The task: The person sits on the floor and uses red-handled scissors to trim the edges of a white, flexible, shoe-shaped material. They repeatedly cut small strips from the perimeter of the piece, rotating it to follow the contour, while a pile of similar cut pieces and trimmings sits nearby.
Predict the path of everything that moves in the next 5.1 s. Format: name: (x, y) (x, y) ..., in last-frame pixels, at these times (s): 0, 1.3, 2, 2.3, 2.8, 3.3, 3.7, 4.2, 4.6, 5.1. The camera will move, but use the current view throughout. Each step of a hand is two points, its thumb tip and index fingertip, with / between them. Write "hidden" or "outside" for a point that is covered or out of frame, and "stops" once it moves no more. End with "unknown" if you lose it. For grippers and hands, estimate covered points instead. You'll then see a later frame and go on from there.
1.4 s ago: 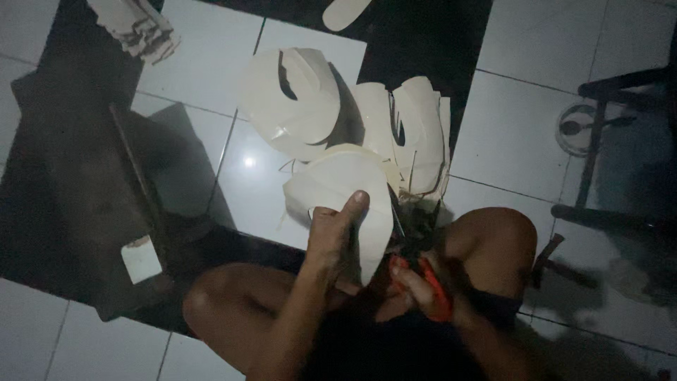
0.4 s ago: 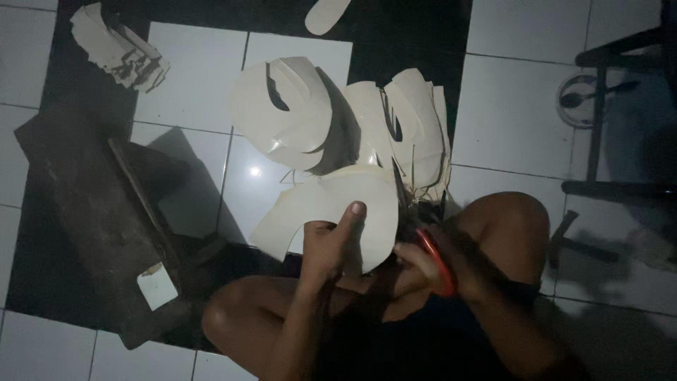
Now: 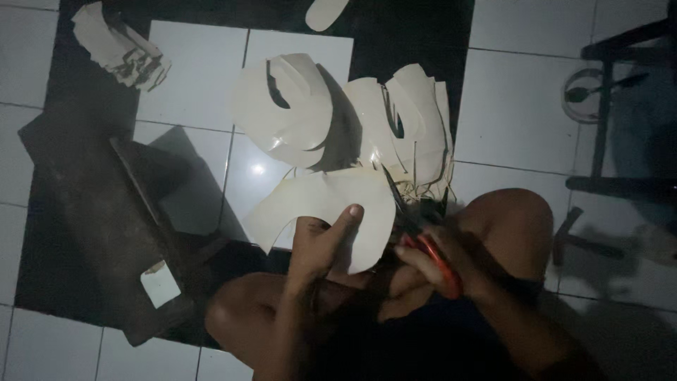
red-handled scissors: (414, 231) (411, 255) (403, 252) (402, 251) (402, 240) (403, 246) (402, 239) (403, 226) (401, 232) (402, 222)
white U-shaped shoe upper: (332, 198) (330, 205) (337, 216) (329, 193) (340, 188) (343, 194) (348, 196) (366, 210) (365, 217) (377, 235)
left hand: (355, 208)/(355, 206) (353, 215)/(351, 221) (359, 229)/(356, 227) (338, 203)/(280, 179) (368, 218)/(354, 190) (358, 210)/(339, 174) (370, 219)/(350, 184) (382, 221)/(365, 188) (361, 202)/(346, 171) (370, 219)/(359, 191)
right hand: (399, 251)/(406, 259) (405, 277)/(420, 270) (404, 273)/(412, 262) (389, 270)/(400, 269) (392, 263)/(406, 257) (401, 264)/(409, 259) (397, 248)/(400, 249) (411, 223)/(403, 235) (395, 243)/(397, 242) (391, 240)/(394, 239)

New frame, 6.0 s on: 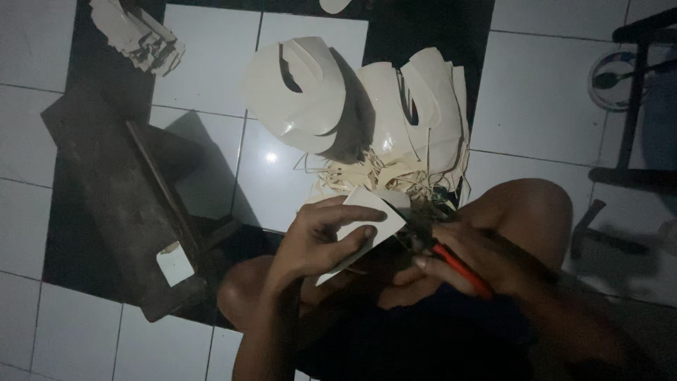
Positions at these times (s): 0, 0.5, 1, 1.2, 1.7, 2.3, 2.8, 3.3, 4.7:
red-handled scissors: (425, 241) (426, 241) (426, 237) (433, 255) (456, 182) (456, 226) (436, 138) (461, 131) (450, 211)
white U-shaped shoe upper: (365, 228) (362, 234) (372, 246) (354, 220) (344, 166) (292, 87) (289, 101) stops
white U-shaped shoe upper: (418, 129) (418, 129) (418, 129) (418, 129) (418, 129) (418, 129) (418, 129) (419, 135) (321, 148)
left hand: (371, 233)/(379, 216) (370, 241)/(379, 224) (375, 248)/(385, 228) (360, 216)/(335, 173) (355, 205)/(342, 170) (340, 114)/(312, 85) (375, 156)/(375, 143) (425, 182)/(434, 147) (372, 168)/(350, 139)
right hand: (416, 263)/(422, 257) (428, 259)/(428, 255) (418, 258)/(420, 252) (400, 269)/(400, 262) (416, 205)/(411, 210) (432, 230)/(438, 241) (435, 143)/(445, 136) (445, 135)/(454, 138) (432, 232)/(429, 231)

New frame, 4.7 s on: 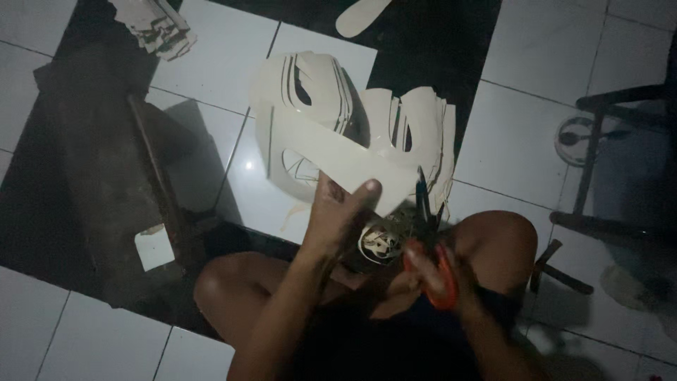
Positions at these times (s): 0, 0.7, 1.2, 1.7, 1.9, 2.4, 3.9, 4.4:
red-handled scissors: (429, 235) (422, 229) (424, 223) (420, 231) (426, 225) (432, 238) (416, 260) (419, 246)
white U-shaped shoe upper: (328, 157) (344, 192) (342, 195) (335, 192) (336, 198) (318, 186) (330, 154) (355, 166)
left hand: (373, 182)/(352, 154) (392, 193)/(392, 176) (394, 190)/(396, 180) (383, 190)/(386, 180) (391, 196)/(395, 184) (359, 200)/(349, 186) (371, 209)/(335, 148) (393, 232)/(364, 168)
right hand: (411, 252)/(408, 253) (398, 237)/(399, 242) (401, 239)/(405, 246) (403, 246)/(407, 254) (403, 238)/(404, 246) (411, 250)/(418, 271) (398, 271)/(405, 277) (407, 269)/(409, 252)

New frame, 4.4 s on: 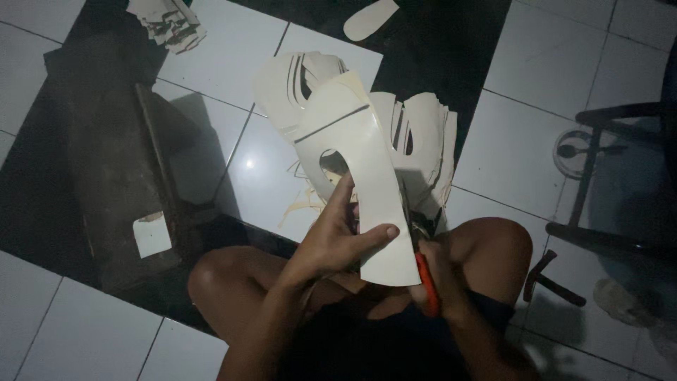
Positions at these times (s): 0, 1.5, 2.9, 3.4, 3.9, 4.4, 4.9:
red-handled scissors: (417, 250) (410, 250) (413, 230) (416, 229) (414, 235) (411, 242) (412, 250)
white U-shaped shoe upper: (358, 164) (351, 192) (345, 185) (339, 177) (337, 171) (351, 167) (352, 169)
left hand: (392, 231)/(366, 168) (373, 202)/(371, 195) (375, 197)/(377, 198) (365, 187)/(367, 184) (363, 192)/(354, 190) (368, 192)/(360, 179) (373, 196)/(365, 183)
right hand: (403, 271)/(406, 255) (397, 256)/(398, 260) (417, 245)/(401, 269) (420, 244)/(408, 271) (423, 249)/(418, 279) (411, 251)/(407, 282) (410, 255)/(401, 283)

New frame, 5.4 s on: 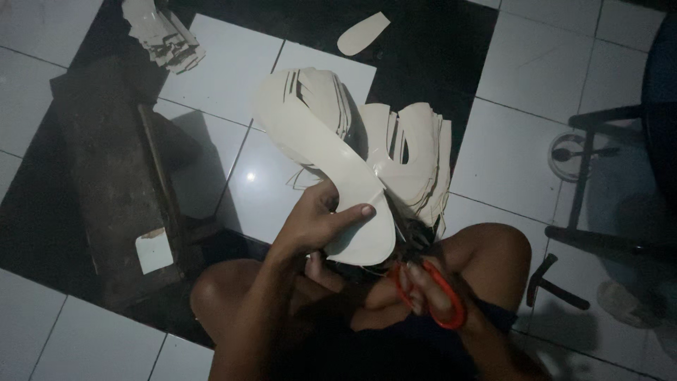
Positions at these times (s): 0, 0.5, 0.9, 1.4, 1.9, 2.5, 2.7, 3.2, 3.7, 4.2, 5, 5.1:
red-handled scissors: (410, 253) (414, 246) (412, 255) (413, 253) (411, 256) (409, 255) (411, 248) (405, 251) (409, 234) (409, 237) (449, 238) (441, 255)
white U-shaped shoe upper: (349, 182) (358, 187) (358, 189) (360, 196) (360, 191) (363, 195) (376, 205) (371, 220) (387, 240) (381, 235) (322, 107) (320, 75)
left hand: (369, 211)/(363, 194) (379, 222)/(375, 207) (373, 212)/(366, 188) (377, 224)/(366, 200) (371, 206)/(349, 166) (368, 206)/(357, 171) (382, 213)/(371, 175) (376, 204)/(363, 168) (390, 219)/(380, 186) (378, 214)/(365, 182) (329, 167)/(314, 105) (318, 141)/(308, 80)
right hand: (413, 262)/(408, 289) (410, 254)/(400, 278) (404, 264)/(404, 288) (401, 272)/(402, 284) (398, 269)/(400, 280) (401, 269)/(409, 278) (414, 255)/(412, 257) (402, 254)/(398, 256) (406, 233)/(393, 242) (406, 250)/(399, 249) (421, 248)/(421, 260) (417, 258)/(413, 269)

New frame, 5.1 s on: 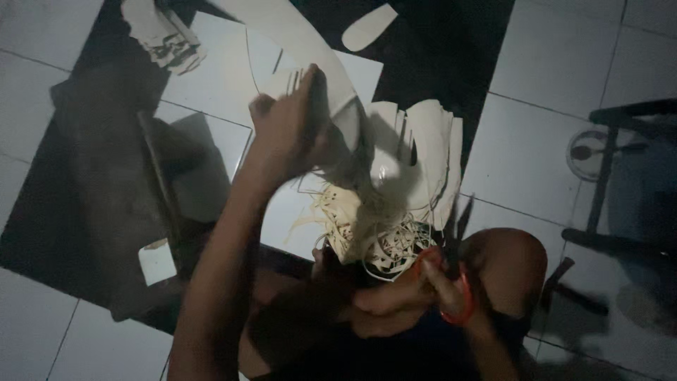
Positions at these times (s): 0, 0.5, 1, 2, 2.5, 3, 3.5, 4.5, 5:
red-handled scissors: (452, 257) (453, 273) (458, 279) (457, 247) (426, 257) (423, 248) (424, 248) (420, 258) (407, 279)
white U-shaped shoe upper: (323, 74) (309, 122) stops
white U-shaped shoe upper: (415, 169) (418, 170) (431, 163) (353, 206) (348, 213) (350, 219) (349, 219) (335, 219) (315, 183)
left hand: (322, 142)/(310, 79) (403, 181)/(412, 164) (396, 202)/(415, 198) (378, 225)/(372, 209) (373, 204)/(379, 193) (383, 208)/(383, 190) (384, 208)/(383, 189) (362, 220)/(363, 209) (348, 239)/(320, 177)
right hand: (426, 261)/(422, 271) (429, 281)/(437, 294) (437, 284)/(439, 294) (428, 252)/(433, 242) (412, 269)/(405, 271) (398, 255)/(388, 251) (403, 259)/(404, 265) (401, 268)/(408, 288) (395, 295)/(401, 311)

